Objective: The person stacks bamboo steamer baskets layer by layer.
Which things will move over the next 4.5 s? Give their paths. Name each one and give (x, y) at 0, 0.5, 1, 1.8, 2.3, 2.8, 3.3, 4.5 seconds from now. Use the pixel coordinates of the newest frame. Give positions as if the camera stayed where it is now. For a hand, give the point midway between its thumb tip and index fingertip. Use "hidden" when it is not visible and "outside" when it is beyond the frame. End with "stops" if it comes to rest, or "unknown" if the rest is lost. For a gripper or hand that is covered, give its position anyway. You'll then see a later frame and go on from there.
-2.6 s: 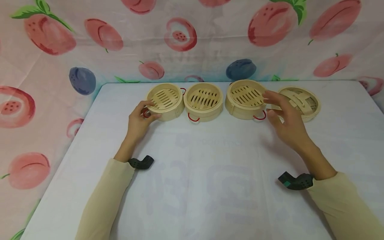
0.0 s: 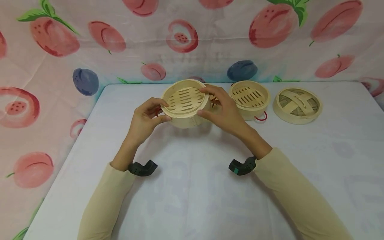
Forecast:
bamboo steamer basket with red handles: (186, 103) (204, 111) (222, 125) (234, 135) (234, 136) (234, 135) (234, 135) (233, 139)
left hand: (171, 112) (188, 120) (205, 133) (218, 143) (218, 143) (218, 141) (217, 137) (200, 113)
right hand: (200, 102) (220, 113) (240, 132) (253, 144) (252, 145) (251, 145) (254, 137) (255, 136)

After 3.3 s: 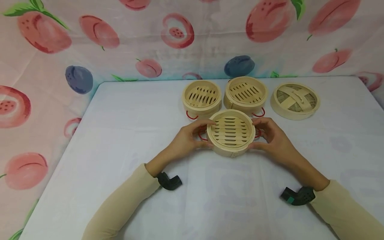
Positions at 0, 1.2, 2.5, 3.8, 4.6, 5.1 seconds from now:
bamboo steamer basket with red handles: (202, 99) (201, 99) (193, 94) (210, 102) (219, 112) (223, 116)
left hand: (214, 134) (197, 110) (187, 105) (197, 113) (206, 123) (210, 125)

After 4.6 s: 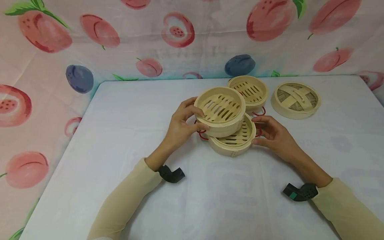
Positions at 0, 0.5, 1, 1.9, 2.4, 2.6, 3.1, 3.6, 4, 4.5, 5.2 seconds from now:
bamboo steamer basket with red handles: (220, 111) (224, 115) (228, 118) (232, 120) (233, 121) stops
left hand: (206, 122) (210, 124) (214, 128) (218, 132) (219, 133) (219, 134) (219, 135) (217, 133) (214, 131) (215, 132) (215, 127)
right hand: (253, 131) (253, 131) (254, 130) (256, 118) (255, 120) (255, 120) (256, 120) (256, 121) (257, 123) stops

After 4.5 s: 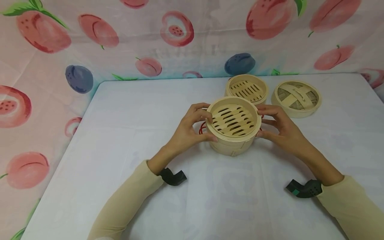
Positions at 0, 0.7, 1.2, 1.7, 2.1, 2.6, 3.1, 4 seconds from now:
right hand: (258, 124) (258, 125) (257, 126) (256, 129) (257, 130) (260, 122) (270, 104) (257, 103)

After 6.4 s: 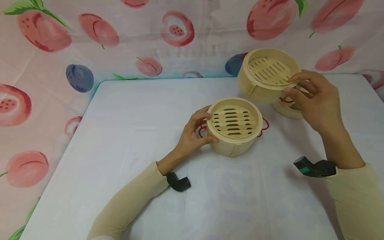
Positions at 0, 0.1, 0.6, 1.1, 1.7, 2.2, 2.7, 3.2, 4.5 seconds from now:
bamboo steamer basket with red handles: (269, 75) (268, 75) (264, 79) (256, 90) (251, 98) (244, 103) (239, 109) (238, 110) (236, 111)
left hand: (214, 128) (214, 128) (214, 128) (214, 128) (213, 127) (212, 123) (211, 123) (211, 124) (210, 121)
right hand: (286, 86) (287, 86) (282, 91) (275, 101) (268, 109) (262, 113) (257, 120) (256, 124) (259, 116)

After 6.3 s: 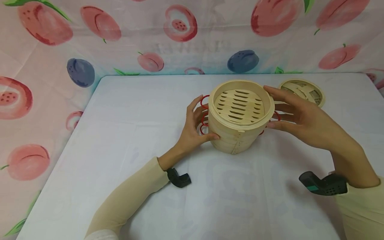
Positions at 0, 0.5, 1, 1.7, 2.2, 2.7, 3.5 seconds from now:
right hand: (266, 109) (267, 108) (267, 107) (268, 107) (268, 107) (277, 105) (324, 91)

